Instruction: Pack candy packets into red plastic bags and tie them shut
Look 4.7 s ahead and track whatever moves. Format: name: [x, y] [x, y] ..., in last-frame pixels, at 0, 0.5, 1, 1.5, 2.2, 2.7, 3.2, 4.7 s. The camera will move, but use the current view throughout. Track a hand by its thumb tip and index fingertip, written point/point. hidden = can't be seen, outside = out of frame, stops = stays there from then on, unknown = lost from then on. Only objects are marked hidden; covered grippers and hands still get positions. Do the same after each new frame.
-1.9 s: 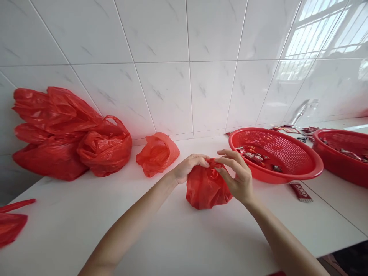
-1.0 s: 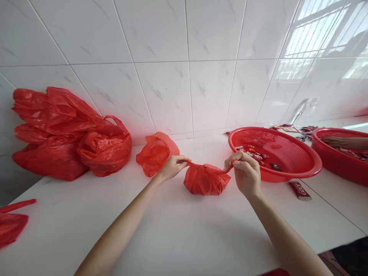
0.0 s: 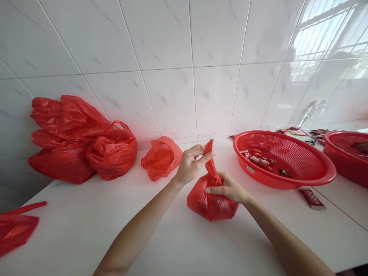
small filled red plastic bag: [212, 199] [213, 201] [214, 204] [214, 206] [215, 196] [215, 191] [216, 190] [214, 197]
left hand: [218, 152]/[212, 164] [218, 153]/[212, 163] [218, 157]/[215, 165] [217, 158]/[214, 167] [206, 162]/[207, 164] [203, 169]/[199, 173] [202, 166]/[195, 172] [209, 167]/[206, 157]
right hand: [204, 191]/[206, 187] [206, 191]/[201, 181] [202, 189]/[201, 191] [202, 191]/[204, 194] [214, 171]/[210, 174] [215, 172]/[209, 176] [215, 172]/[210, 176] [207, 181]/[207, 172]

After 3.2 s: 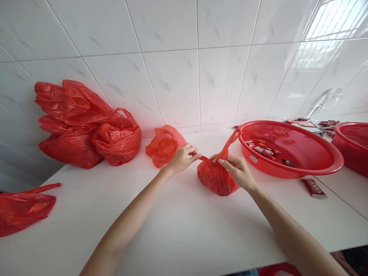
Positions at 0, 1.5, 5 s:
left hand: [205, 154]/[198, 160] [212, 155]/[209, 145] unknown
right hand: [218, 159]/[213, 164] [210, 168]/[210, 159] [209, 184]/[207, 188]

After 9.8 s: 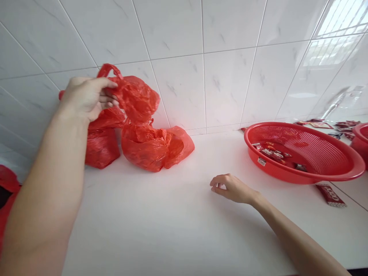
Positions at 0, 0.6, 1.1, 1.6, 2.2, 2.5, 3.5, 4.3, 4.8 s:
empty red plastic bag: [135, 98] [219, 148] [188, 146] [203, 168] [197, 168] [202, 170] [206, 179] [210, 191] [211, 184]
left hand: [116, 86]/[117, 88] [199, 145]/[199, 150] [161, 135]/[161, 138] [189, 159]/[191, 158] [164, 152]/[164, 148] [198, 176]/[202, 182] [197, 191]/[195, 186] [194, 208]/[196, 208] [189, 194]/[186, 194]
right hand: [213, 188]/[211, 191] [232, 152]/[230, 156] [236, 153]/[240, 153] [217, 171]/[209, 167] [215, 174]/[222, 188] [220, 176]/[221, 189] [219, 182]/[218, 190] [219, 180]/[221, 182] [233, 192]/[238, 183]

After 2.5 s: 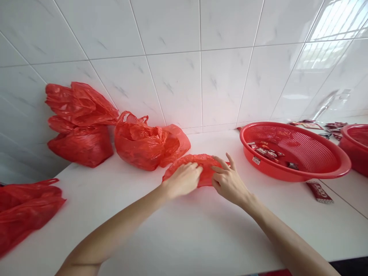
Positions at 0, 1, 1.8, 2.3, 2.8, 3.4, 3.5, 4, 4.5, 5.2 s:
empty red plastic bag: [198, 169] [202, 178] [205, 189] [207, 183] [206, 183] [206, 185] [205, 184] [207, 184] stops
left hand: [194, 175]/[197, 180] [193, 190]/[191, 184] [189, 206]/[192, 206] [185, 192]/[181, 193] [194, 185]/[199, 195] [190, 193]/[193, 186] [194, 188]/[196, 183] [194, 196]/[201, 178] [193, 178]/[199, 182] [195, 191]/[198, 179]
right hand: [216, 175]/[217, 188] [215, 181]/[213, 189] [215, 179]/[216, 181] [229, 190]/[233, 181] [217, 185]/[213, 179] [225, 193]/[227, 180] [221, 187]/[221, 175] [225, 190]/[230, 181] [229, 185]/[224, 174] [228, 181]/[231, 178]

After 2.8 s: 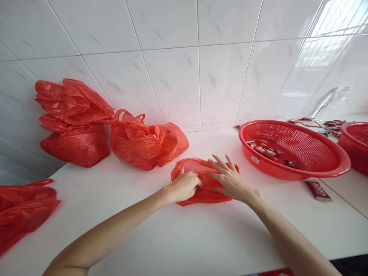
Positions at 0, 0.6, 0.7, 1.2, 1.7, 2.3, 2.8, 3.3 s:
left hand: [192, 185]/[197, 195] [188, 193]/[191, 185] [193, 187]/[194, 183] [192, 196]/[199, 177] [191, 178]/[198, 181] [194, 191]/[196, 178] [195, 189]/[197, 175] [195, 185]/[197, 173]
right hand: [215, 184]/[211, 179] [223, 192]/[225, 179] [219, 186]/[220, 174] [224, 189]/[228, 180] [228, 184]/[222, 173] [227, 180]/[229, 177] [228, 177]/[224, 171] [230, 181]/[230, 178]

